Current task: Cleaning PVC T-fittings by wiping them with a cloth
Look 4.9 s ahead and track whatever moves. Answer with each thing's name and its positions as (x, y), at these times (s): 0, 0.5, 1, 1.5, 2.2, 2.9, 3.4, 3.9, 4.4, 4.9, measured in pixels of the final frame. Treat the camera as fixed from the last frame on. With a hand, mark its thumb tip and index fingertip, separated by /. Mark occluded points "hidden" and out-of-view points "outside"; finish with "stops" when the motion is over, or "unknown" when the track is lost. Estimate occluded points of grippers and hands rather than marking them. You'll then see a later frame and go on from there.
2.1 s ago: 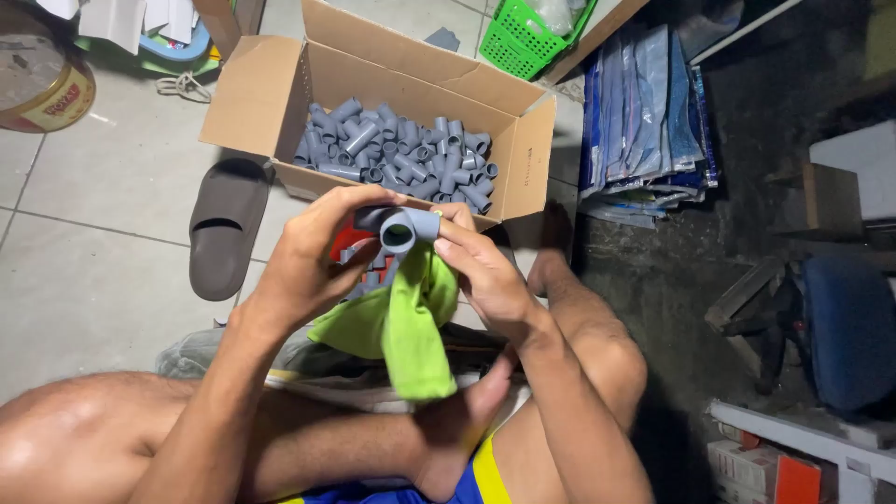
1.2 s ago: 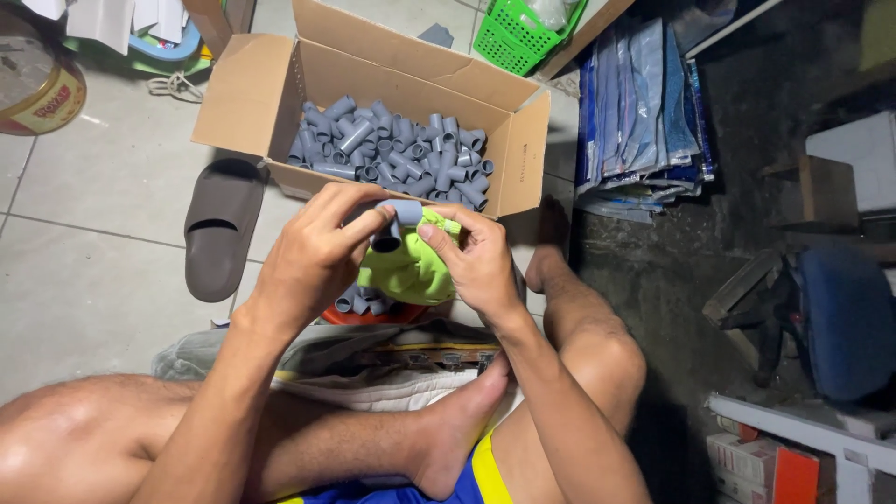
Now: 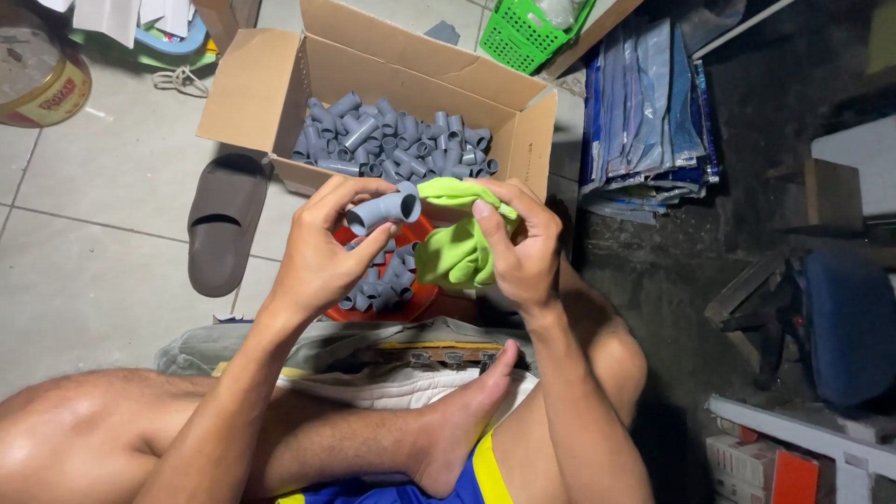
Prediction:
gray PVC T-fitting: (384, 210) (386, 217) (374, 210) (374, 215) (376, 213) (398, 210) (398, 201) (388, 198) (394, 218) (376, 194)
lime green cloth: (456, 241) (415, 253) (407, 256) (407, 262) (399, 266) (412, 265) (421, 233) (412, 235) (418, 263) (426, 241)
left hand: (392, 227)/(394, 187) (381, 239)/(395, 202) (371, 233)/(377, 205) (373, 233)/(380, 212) (371, 230)/(384, 213) (398, 227)/(401, 182) (400, 224)/(393, 182) (396, 225)/(387, 188) (379, 219)/(382, 191) (383, 218)/(377, 195)
right hand: (476, 198)/(465, 180) (426, 232)/(411, 220) (407, 244)/(400, 223) (404, 248)/(397, 228) (395, 248)/(390, 241) (418, 233)/(415, 237) (429, 220)/(431, 205) (410, 228)/(416, 198) (420, 224)/(422, 213) (439, 216)/(443, 207)

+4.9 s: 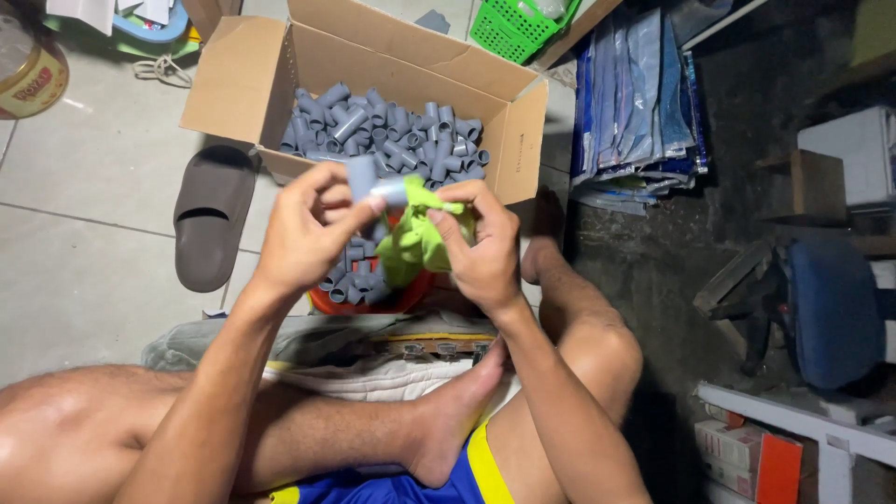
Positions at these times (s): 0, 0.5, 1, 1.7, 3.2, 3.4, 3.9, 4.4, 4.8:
gray PVC T-fitting: (370, 186) (365, 180) (374, 186) (362, 189) (359, 201) (355, 201) (364, 189) (341, 173) (375, 201)
lime green cloth: (420, 234) (394, 258) (404, 247) (402, 259) (392, 256) (393, 253) (399, 240) (408, 250) (409, 243)
left hand: (377, 211)/(370, 187) (370, 191)/(361, 175) (372, 195)/(364, 183) (377, 184)/(381, 186) (360, 212)/(358, 205) (353, 211)/(354, 206) (371, 193)/(370, 185) (341, 185)/(337, 172) (382, 216)/(375, 197)
right hand: (433, 209)/(438, 200) (412, 227)/(406, 209) (424, 210)/(428, 193) (415, 223)/(410, 218) (393, 246)/(393, 222) (393, 241)/(386, 219) (403, 224)/(401, 207) (444, 211)/(443, 187) (416, 221)/(437, 181)

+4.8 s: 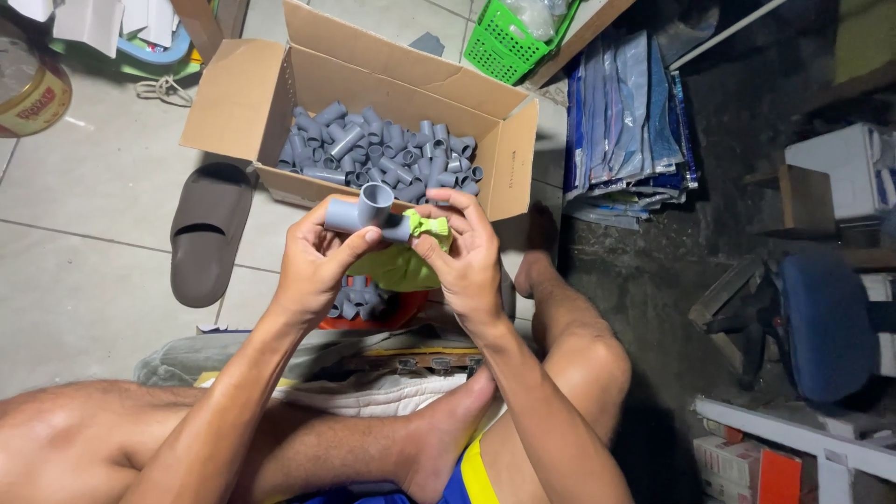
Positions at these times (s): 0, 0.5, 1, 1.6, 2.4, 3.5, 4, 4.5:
gray PVC T-fitting: (368, 216) (360, 214) (361, 218) (351, 199) (351, 194) (394, 221) (392, 234) (403, 245)
lime green cloth: (400, 256) (403, 260) (390, 278) (397, 254) (410, 253) (394, 268) (406, 256) (409, 267)
left hand: (374, 230)/(368, 212) (369, 229)/(361, 207) (367, 230)/(363, 222) (361, 214)/(342, 185) (369, 219)/(347, 188) (397, 248)/(386, 189) (387, 257)/(396, 192) (400, 266)/(409, 208)
right hand: (407, 234)/(428, 195) (402, 239)/(408, 222) (395, 251)/(400, 236) (385, 248)/(394, 231) (422, 231)/(419, 204) (428, 219)/(425, 213) (424, 218)/(420, 210) (430, 225)/(414, 208)

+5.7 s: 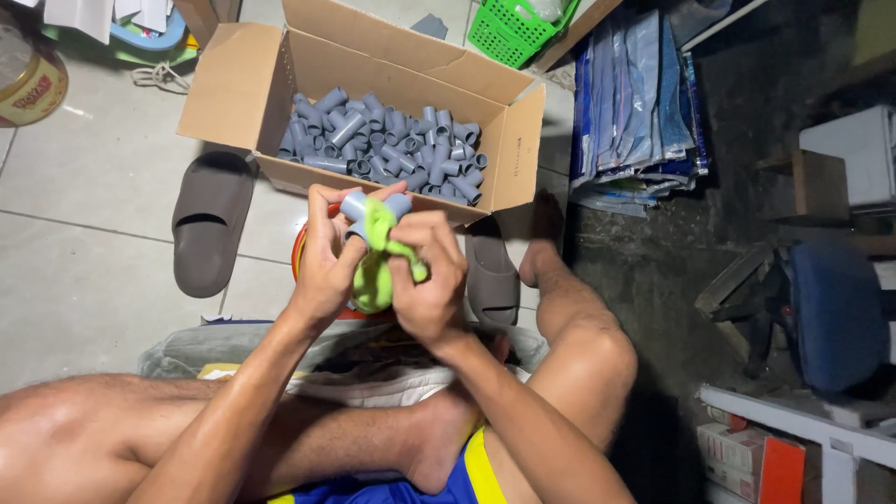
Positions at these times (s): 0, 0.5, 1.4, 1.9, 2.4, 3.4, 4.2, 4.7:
gray PVC T-fitting: (368, 214) (373, 220) (367, 204) (379, 209) (360, 225) (352, 204) (334, 197) (331, 194)
lime green cloth: (375, 259) (392, 244) (377, 252) (384, 258) (393, 233) (377, 207) (381, 195) (369, 210)
left hand: (372, 228)/(358, 200) (378, 237)/(369, 205) (339, 215)/(359, 166) (374, 228)/(361, 194) (360, 224)/(374, 198) (347, 214)/(364, 169) (319, 212)/(372, 214) (333, 201)/(339, 200)
right hand: (397, 243)/(389, 240) (420, 211)/(411, 210) (376, 254)/(373, 255) (400, 248)/(407, 252) (414, 212)/(410, 192) (351, 294)/(365, 214) (318, 305)/(348, 205) (379, 251)/(366, 185)

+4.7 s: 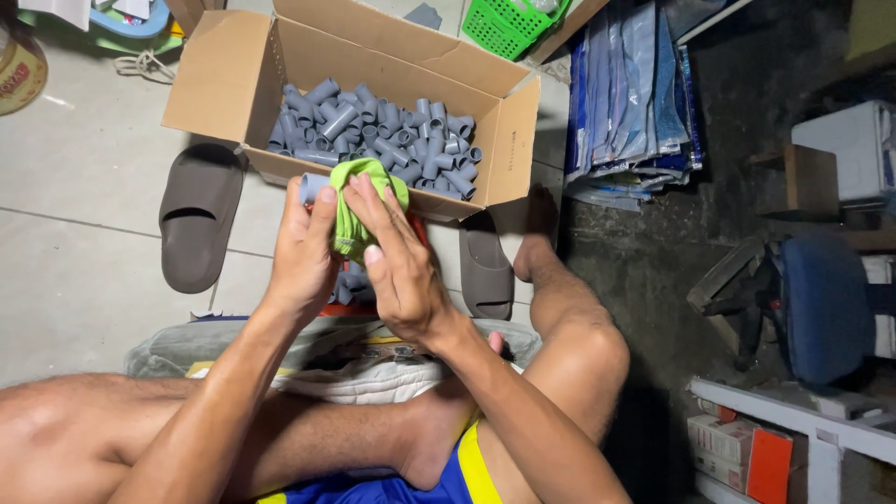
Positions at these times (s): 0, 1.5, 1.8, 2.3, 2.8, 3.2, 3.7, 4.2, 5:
gray PVC T-fitting: (321, 188) (383, 229) (392, 218) (407, 226) (397, 225) (399, 212) (387, 241) (396, 220) (390, 225)
lime green cloth: (360, 204) (397, 279) (397, 257) (392, 282) (399, 275) (398, 268) (394, 227) (393, 282) (399, 286)
left hand: (323, 195)/(330, 194) (365, 219)/(387, 213) (337, 196)/(376, 203) (383, 224)/(379, 184) (395, 238)/(404, 197) (397, 237)/(398, 204) (401, 262)/(407, 230) (401, 249)/(391, 204) (380, 259)/(375, 236)
right hand: (370, 247)/(357, 179) (424, 207)/(394, 231) (447, 208)/(431, 230) (422, 207)/(429, 226) (439, 207)/(412, 218) (444, 206)/(412, 221) (440, 196)/(421, 224) (447, 191)/(430, 216) (421, 210)/(411, 241)

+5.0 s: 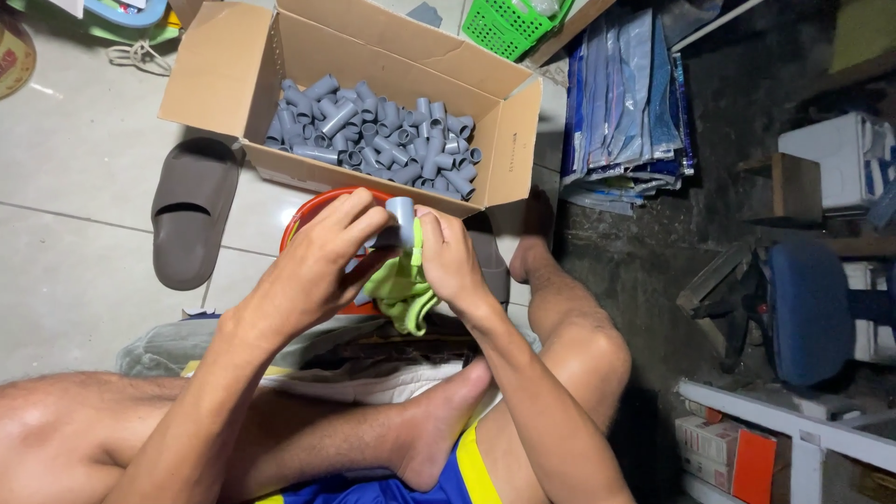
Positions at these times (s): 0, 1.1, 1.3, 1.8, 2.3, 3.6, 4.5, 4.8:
gray PVC T-fitting: (396, 224) (401, 222) (396, 229) (377, 189) (396, 204) (407, 218) (414, 221) (413, 228)
lime green cloth: (403, 286) (394, 277) (413, 245) (374, 249) (380, 258) (409, 202) (401, 279) (414, 257)
left hand: (386, 258)/(382, 235) (403, 247)/(397, 225) (398, 256)/(397, 242) (375, 203)/(362, 181) (395, 220)/(387, 205) (402, 242)/(396, 200) (381, 230)/(390, 186) (395, 235)/(418, 210)
right hand: (427, 210)/(416, 241) (450, 205)/(424, 231) (427, 227)/(415, 237) (405, 232)/(393, 211) (404, 238)/(418, 215) (438, 208)/(434, 162) (461, 185)/(429, 212) (445, 192)/(426, 225)

